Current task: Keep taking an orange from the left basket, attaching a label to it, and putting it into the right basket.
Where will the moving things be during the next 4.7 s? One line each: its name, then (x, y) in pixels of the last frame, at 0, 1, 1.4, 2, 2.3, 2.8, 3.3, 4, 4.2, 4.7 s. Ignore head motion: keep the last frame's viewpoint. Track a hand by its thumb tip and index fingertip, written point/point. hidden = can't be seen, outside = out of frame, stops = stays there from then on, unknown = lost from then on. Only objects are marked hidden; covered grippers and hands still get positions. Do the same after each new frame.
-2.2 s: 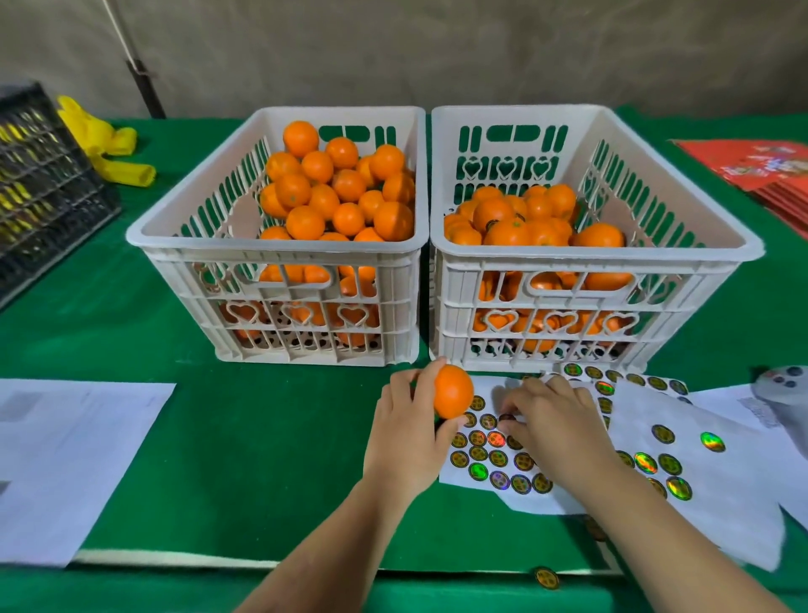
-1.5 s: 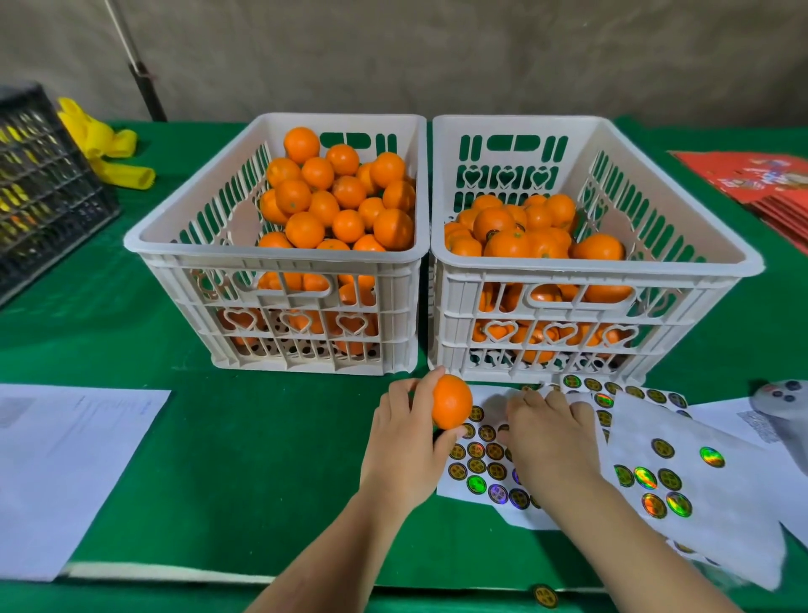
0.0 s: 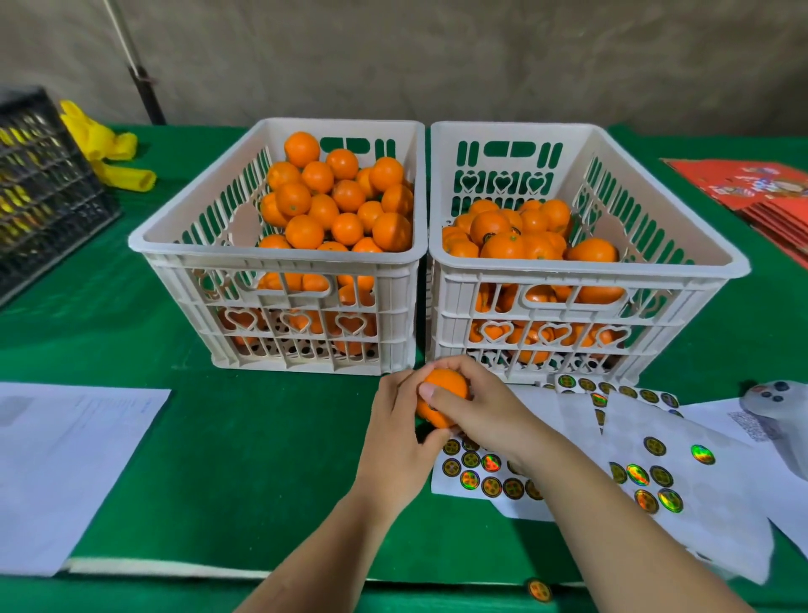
orange: (442, 396) (463, 214) stops
orange: (391, 231) (397, 228) (399, 209) (464, 401) (462, 411) stops
round holographic sticker: hidden hidden hidden hidden hidden hidden (529, 436) (480, 404) (477, 400) (465, 412)
left hand: (452, 428)/(438, 362) (391, 250)/(400, 213) (392, 228)/(397, 189) (467, 437)/(454, 366) (473, 444)/(454, 377) (475, 442)/(448, 375) (476, 442)/(444, 377) (470, 440)/(444, 376) (470, 440)/(447, 380) (478, 441)/(450, 378)
right hand: (422, 390)/(426, 366) (463, 213)/(480, 186) (460, 215)/(478, 189) (475, 243)/(480, 229) (505, 395)/(503, 364) (496, 453)/(498, 431) (531, 455)/(527, 433) (460, 414)/(456, 411) (459, 405)/(465, 392) (459, 405)/(481, 402)

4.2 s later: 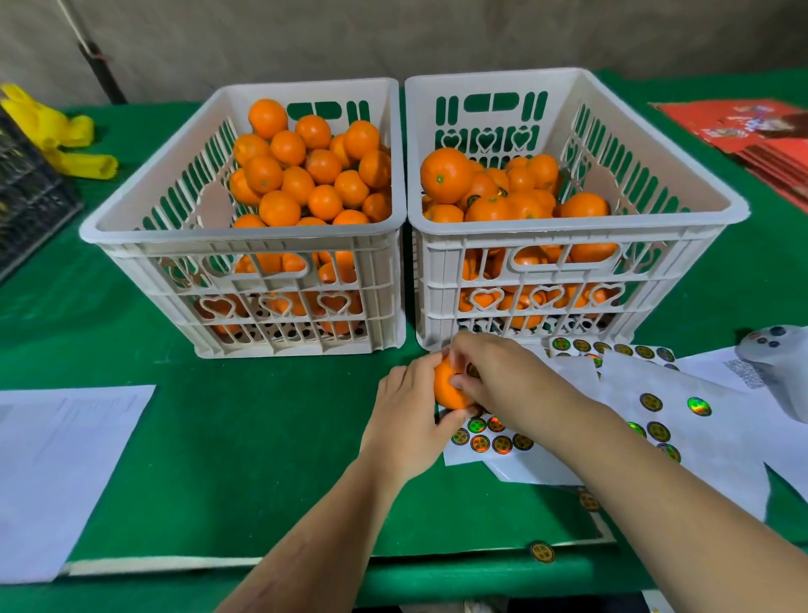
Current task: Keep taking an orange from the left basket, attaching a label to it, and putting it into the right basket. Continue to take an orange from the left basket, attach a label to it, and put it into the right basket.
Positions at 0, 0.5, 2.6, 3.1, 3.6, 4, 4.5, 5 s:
orange: hidden hidden hidden hidden (356, 166) (369, 269) (436, 383) (435, 382)
round holographic sticker: (470, 370) (459, 383) hidden hidden hidden hidden hidden hidden
round holographic sticker: hidden hidden (400, 228) (432, 230) (427, 223) (431, 268) (442, 359) hidden
right hand: (452, 377)/(457, 363) (452, 376)/(474, 372) (403, 242)/(393, 229) (432, 236)/(429, 221) (429, 223)/(431, 211) (429, 266)/(431, 268) (441, 356)/(443, 359) (431, 377)/(434, 380)

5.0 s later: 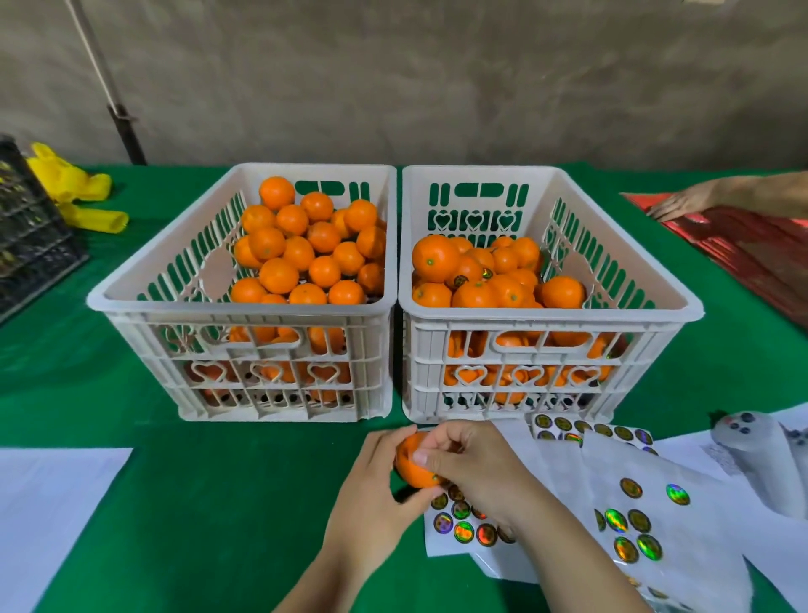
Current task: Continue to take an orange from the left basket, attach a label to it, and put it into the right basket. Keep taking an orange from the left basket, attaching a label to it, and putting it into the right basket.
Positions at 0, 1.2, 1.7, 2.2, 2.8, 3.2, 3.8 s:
orange: (418, 460) (473, 267) hidden hidden hidden hidden hidden
orange: hidden hidden hidden (353, 217) (426, 446) (426, 441) (435, 438)
left hand: (448, 495)/(420, 428) (337, 262)/(346, 247) unknown
right hand: (415, 455)/(418, 458) (437, 282)/(468, 223) (453, 269)/(466, 240) (459, 269)/(468, 245) (460, 424)/(460, 389) (456, 485)/(455, 447) (460, 475)/(459, 470)

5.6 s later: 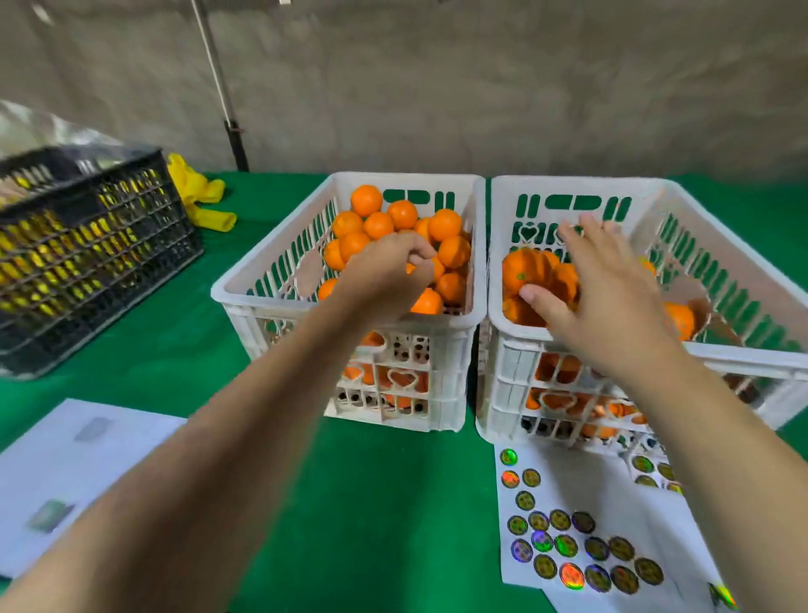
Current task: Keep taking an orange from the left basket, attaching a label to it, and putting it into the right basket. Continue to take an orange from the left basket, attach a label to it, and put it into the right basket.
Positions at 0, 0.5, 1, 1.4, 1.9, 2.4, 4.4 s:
orange: hidden hidden (443, 252) (466, 392) (492, 458) (495, 457) (624, 245)
right hand: (525, 288)/(568, 223) (531, 284)/(550, 246) (540, 285)/(555, 250) (548, 298)/(559, 265) (524, 490)/(525, 465) (544, 466)/(542, 473) (490, 291)/(517, 247)

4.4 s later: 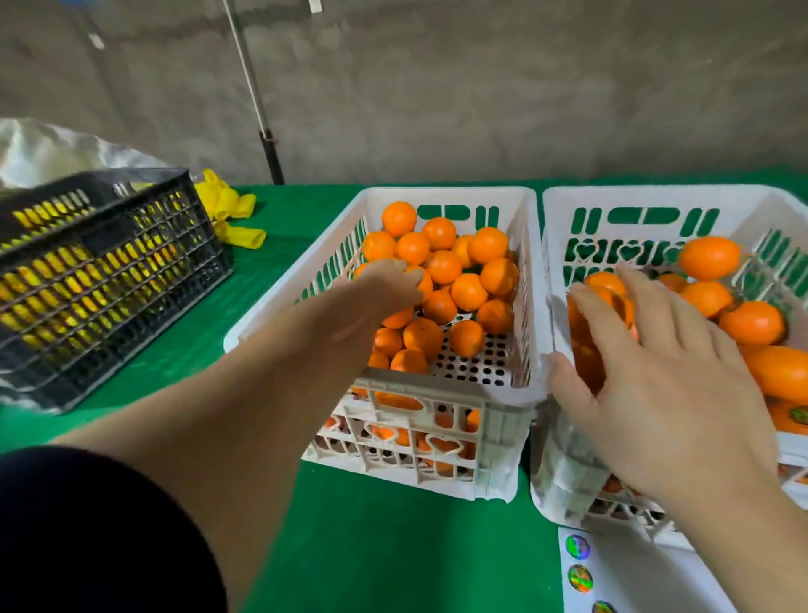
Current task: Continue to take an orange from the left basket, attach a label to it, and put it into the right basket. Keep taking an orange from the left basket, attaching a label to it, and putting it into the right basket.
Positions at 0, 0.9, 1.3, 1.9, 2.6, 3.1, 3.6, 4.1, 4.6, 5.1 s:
orange: (415, 286) (558, 549) (577, 554) (581, 554) (585, 555) (581, 555) (592, 559) (716, 301) (738, 310) (738, 310)
left hand: (409, 307)/(408, 290) outside/(565, 540) outside/(575, 540) outside/(571, 532) outside/(569, 534) outside/(576, 545) outside/(580, 549) (502, 308)/(496, 264) unknown
right hand: (561, 354)/(593, 291) (627, 569)/(633, 539) outside outside outside (593, 581)/(645, 581) outside/(585, 564) (645, 357)/(740, 245) (634, 348)/(648, 294) (638, 351)/(648, 295)

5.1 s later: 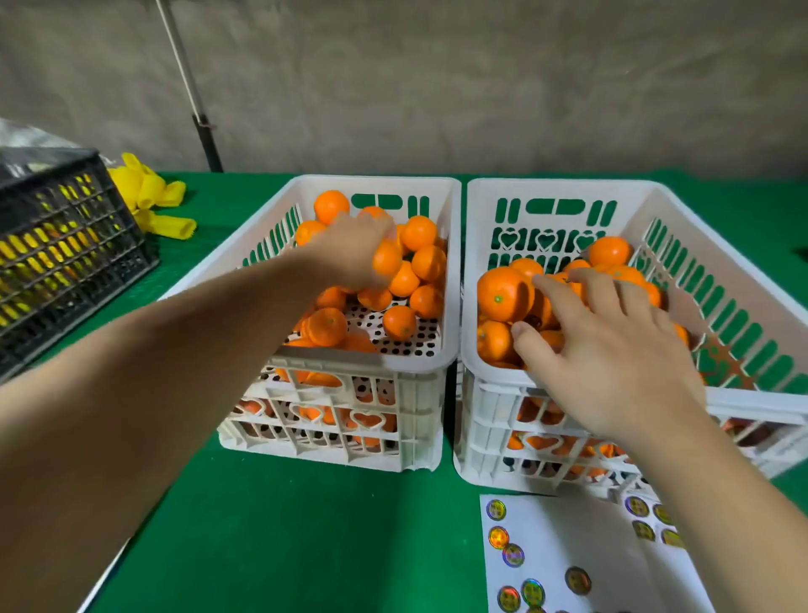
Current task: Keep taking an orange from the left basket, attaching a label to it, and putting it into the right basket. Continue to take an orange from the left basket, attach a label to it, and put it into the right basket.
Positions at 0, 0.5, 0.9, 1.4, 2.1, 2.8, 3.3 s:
orange: (385, 258) (478, 514) (490, 521) (493, 522) (490, 525) (493, 527) (482, 530)
round holographic sticker: hidden hidden hidden (534, 600) (494, 531) (501, 537) (490, 545)
left hand: (388, 284)/(389, 245) (513, 567)/(464, 465) (513, 560)/(477, 480) (517, 571)/(483, 475) (525, 577)/(488, 479) (500, 536)/(492, 485) (488, 536)/(474, 478)
right hand: (525, 319)/(539, 272) (547, 321)/(557, 290) (515, 604)/(516, 530) outside (503, 524)/(515, 539) (519, 493)/(526, 518) (489, 537)/(508, 454)

